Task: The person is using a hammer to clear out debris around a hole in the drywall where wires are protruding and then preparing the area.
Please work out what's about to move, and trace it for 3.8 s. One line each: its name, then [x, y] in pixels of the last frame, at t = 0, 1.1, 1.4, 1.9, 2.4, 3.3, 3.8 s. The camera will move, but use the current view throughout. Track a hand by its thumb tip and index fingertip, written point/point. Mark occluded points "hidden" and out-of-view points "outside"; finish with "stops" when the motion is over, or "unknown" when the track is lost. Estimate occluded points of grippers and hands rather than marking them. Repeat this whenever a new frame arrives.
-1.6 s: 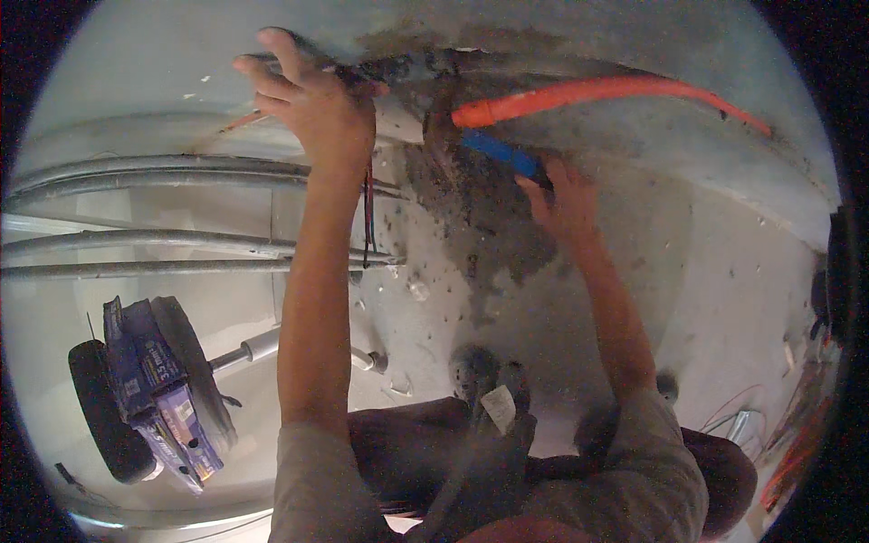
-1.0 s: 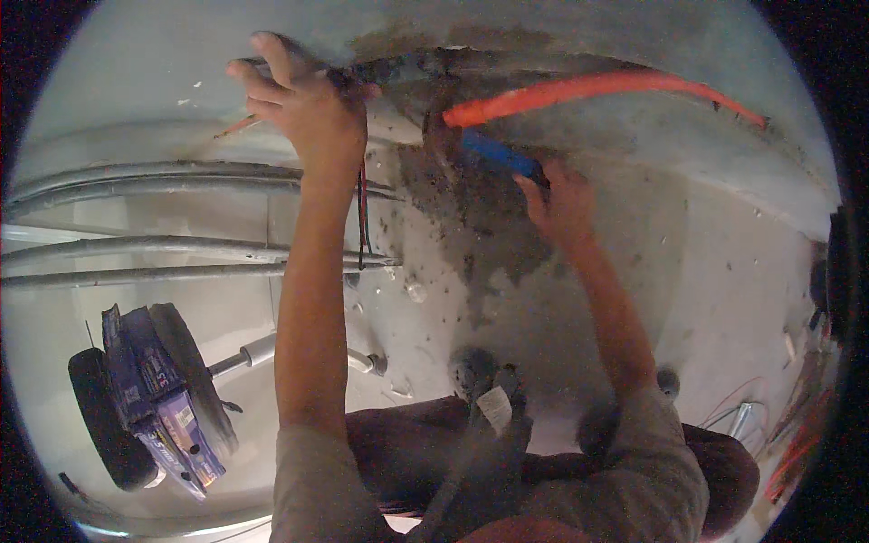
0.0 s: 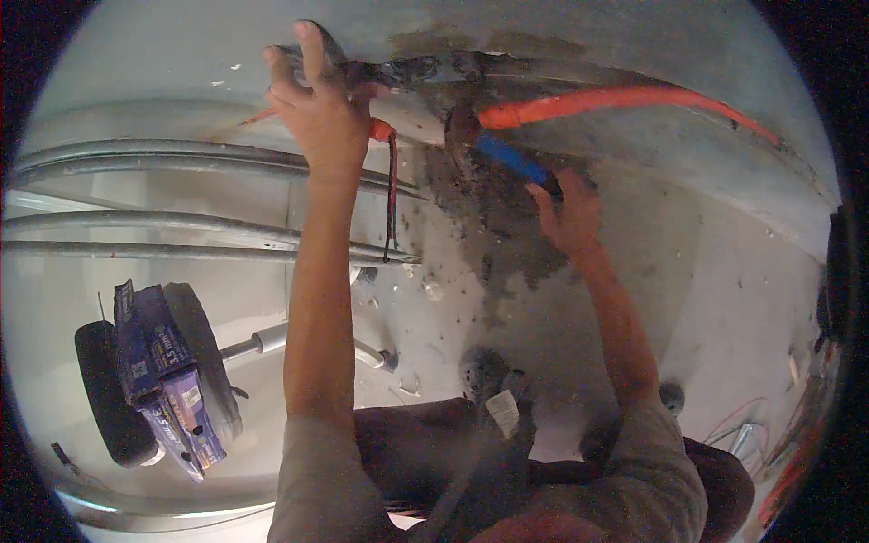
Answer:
blue-handled claw hammer: [505, 153] [493, 150] [495, 151] [495, 158] [536, 269] outside hidden
left hand: [388, 80]/[309, 27] [384, 78]/[329, 19] [387, 80]/[325, 22] [389, 64]/[327, 25] [381, 132]/[327, 89] [379, 538]/[379, 514] outside
right hand: [530, 189]/[548, 173] [514, 173]/[529, 158] [518, 177]/[533, 162] [522, 185]/[536, 168] [559, 309]/[575, 306] outside unknown

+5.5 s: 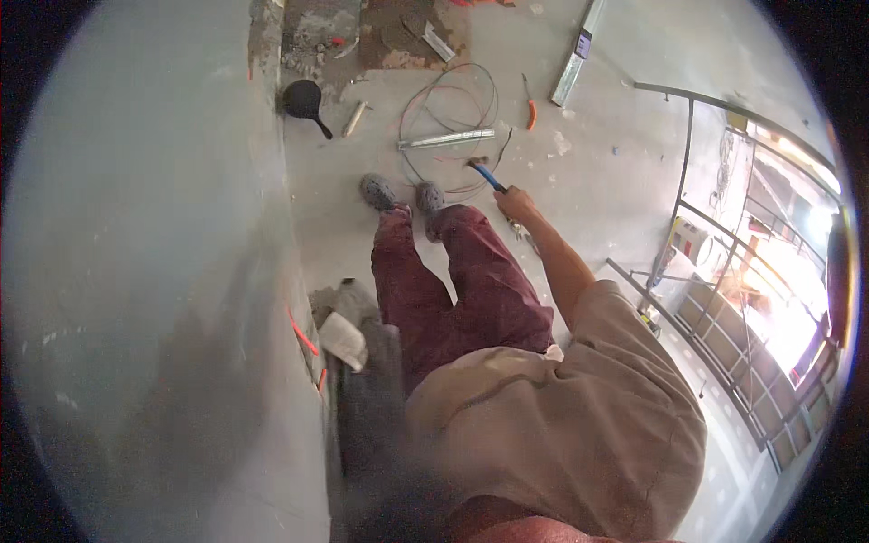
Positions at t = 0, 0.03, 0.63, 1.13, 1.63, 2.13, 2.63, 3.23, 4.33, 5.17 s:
blue-handled claw hammer: [489, 178] [485, 175] [462, 129] [467, 117] [466, 118] [466, 118] [466, 118] hidden hidden hidden
short silver metal channel: [447, 138] [447, 138] [447, 138] [447, 138] [428, 152] [446, 132] [369, 229] [344, 374] [320, 363] [317, 360]
left hand: [348, 333]/[348, 327] [346, 333]/[346, 326] [408, 360]/[403, 355] [453, 344]/[445, 343] [449, 355]/[442, 357] [465, 348]/[466, 348] [424, 351]/[420, 349] [344, 375]/[343, 378] [320, 360]/[320, 363] [321, 356]/[320, 360]
right hand: [496, 196]/[509, 200] [491, 193]/[504, 196] [465, 146]/[473, 146] [473, 128]/[479, 123] [467, 138]/[459, 130] [464, 140]/[459, 126] [389, 232]/[374, 218] [348, 359]/[333, 363] [339, 316]/[335, 315] [336, 318]/[332, 317]

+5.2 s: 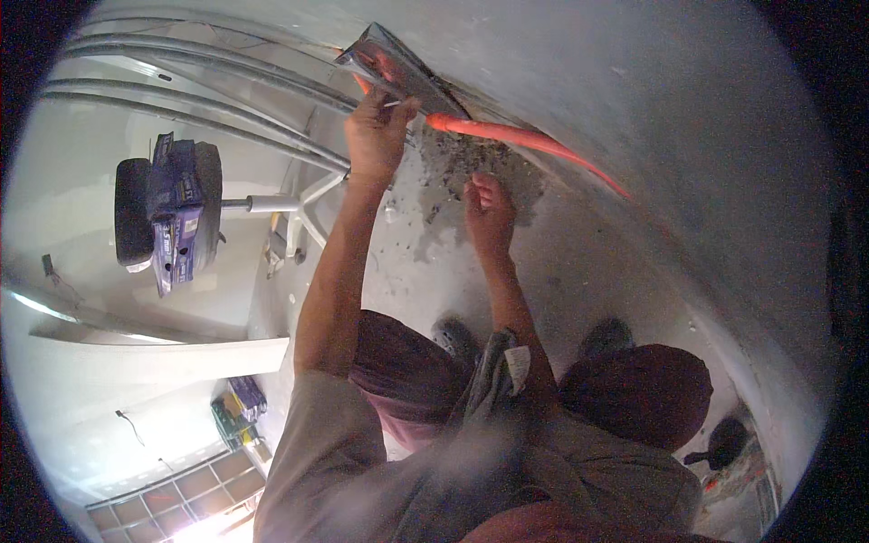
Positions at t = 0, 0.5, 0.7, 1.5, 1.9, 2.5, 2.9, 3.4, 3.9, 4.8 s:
short silver metal channel: [407, 80] [404, 80] [408, 82] [417, 75] [426, 79] [395, 82] [405, 86] [408, 82] [418, 80] [407, 103]
left hand: [412, 105]/[404, 95] [413, 100]/[403, 94] [418, 101]/[409, 96] [411, 84]/[407, 86] [423, 87]/[417, 85] [403, 87]/[397, 88] [411, 87]/[401, 84] [411, 86]/[405, 85] [418, 86]/[409, 85] [399, 100]/[389, 102]
right hand: [468, 186]/[475, 178] [454, 181]/[473, 160] [442, 166]/[481, 140] [418, 145]/[457, 112] [419, 148]/[467, 114] [403, 141]/[434, 114] [406, 146]/[450, 112] [409, 146]/[449, 112] [415, 151]/[453, 116] [428, 160]/[449, 128]

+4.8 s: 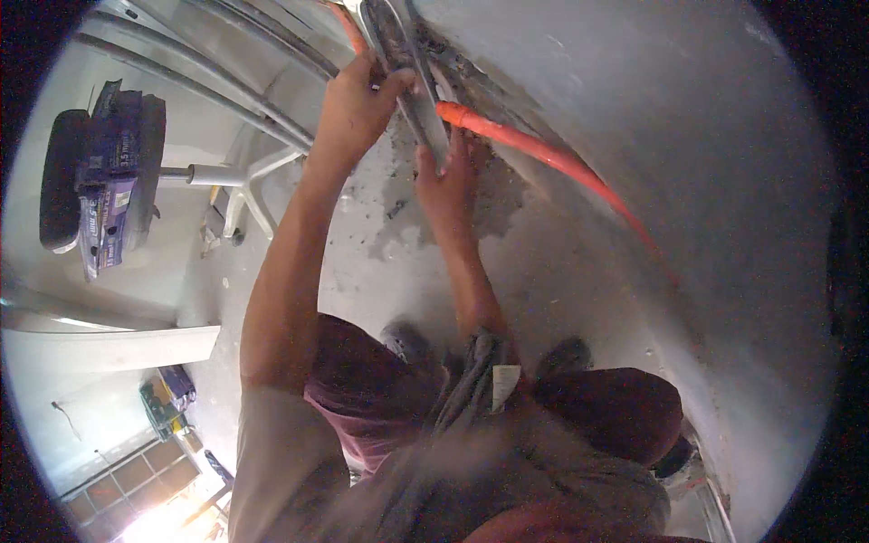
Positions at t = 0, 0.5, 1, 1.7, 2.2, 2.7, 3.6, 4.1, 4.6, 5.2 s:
short silver metal channel: [410, 79] [432, 145] [440, 149] [431, 139] [421, 117] [408, 67] [385, 87] [414, 64] [428, 56] [416, 62]
left hand: [405, 73]/[388, 72] [430, 126]/[421, 122] [426, 126]/[423, 121] [417, 122]/[416, 114] [416, 110]/[402, 93] [401, 71]/[384, 78] [382, 75]/[378, 70] [417, 66]/[407, 65] [429, 51]/[423, 52] [430, 61]/[426, 49]
right hand: [417, 148]/[450, 117] [484, 118]/[514, 102] [479, 57]/[531, 46] [480, 52]/[535, 46] [479, 61]/[511, 47] [478, 162]/[508, 157] [438, 147]/[463, 145] [456, 132]/[468, 136] [470, 122]/[474, 127] [453, 117]/[470, 125]

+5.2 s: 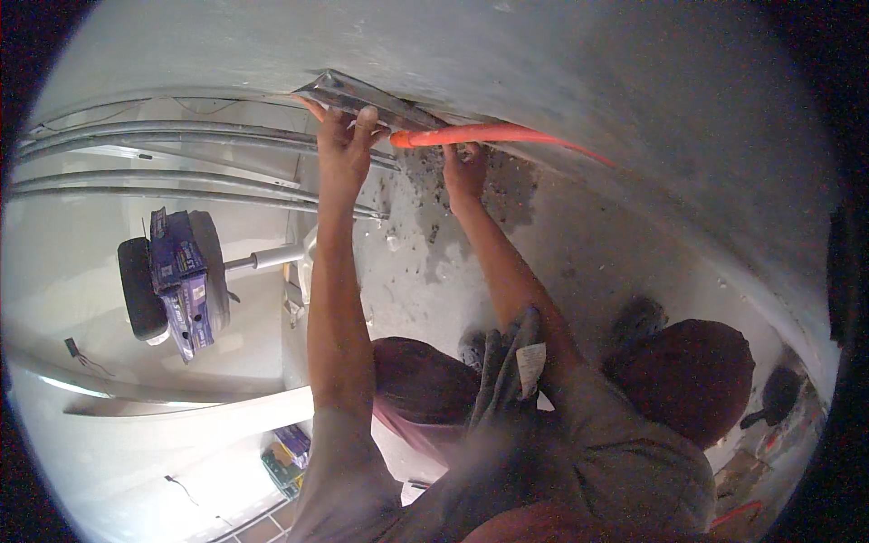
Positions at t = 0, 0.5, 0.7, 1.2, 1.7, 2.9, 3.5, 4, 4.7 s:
short silver metal channel: [382, 107] [401, 104] [402, 102] [376, 104] [378, 104] [461, 182] [510, 208] [523, 219] [534, 228]
left hand: [374, 106]/[371, 98] [388, 106]/[387, 95] [413, 110]/[396, 93] [397, 104]/[384, 98] [394, 108]/[381, 105] [429, 159]/[415, 176] [421, 84]/[392, 93] [414, 82]/[391, 86] [419, 84]/[397, 83]
right hand: [444, 134]/[468, 133] [438, 128]/[463, 119] [438, 127]/[460, 116] [437, 120]/[445, 116] [430, 126]/[450, 120] [481, 212]/[487, 206] [535, 234]/[551, 227] [550, 238]/[560, 222] [473, 215]/[481, 192]

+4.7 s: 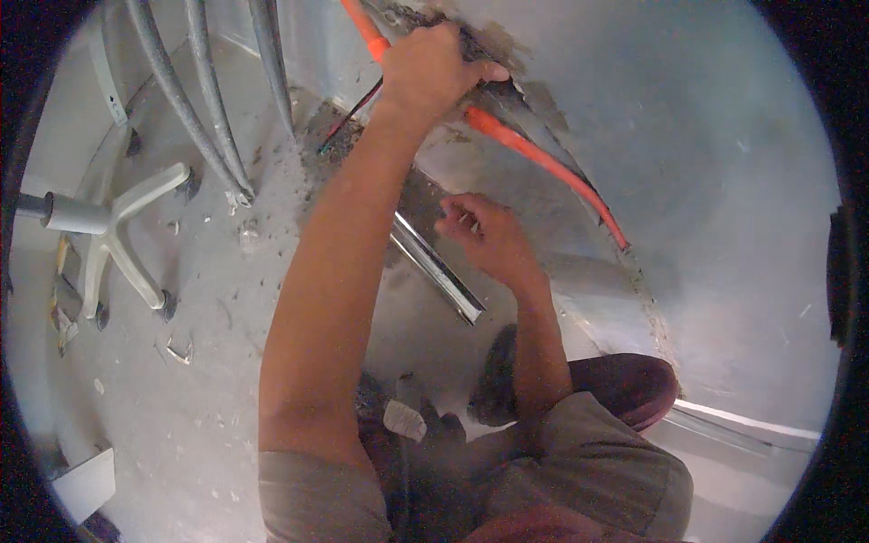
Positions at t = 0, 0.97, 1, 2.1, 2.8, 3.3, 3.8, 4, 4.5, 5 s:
blue-handled claw hammer: hidden hidden hidden hidden [501, 505] [471, 516] [487, 502] [509, 511] [571, 522] [589, 536]
left hand: [500, 81]/[449, 55] [494, 62]/[427, 15] [492, 64]/[426, 17] [413, 41]/[380, 10] [379, 6]/outside [373, 38]/[364, 4] [436, 83]/[404, 16] [433, 87]/[398, 22] [464, 100]/[421, 27] [478, 99]/[426, 27]
right hand: [444, 226]/[451, 204] [495, 185]/[506, 166] [496, 184]/[506, 165] [557, 350]/[556, 342] [508, 510]/[510, 511] [461, 514]/[465, 512] [480, 504]/[482, 509] [506, 513]/[507, 516] [579, 500]/[589, 499] [590, 522]/[596, 526]

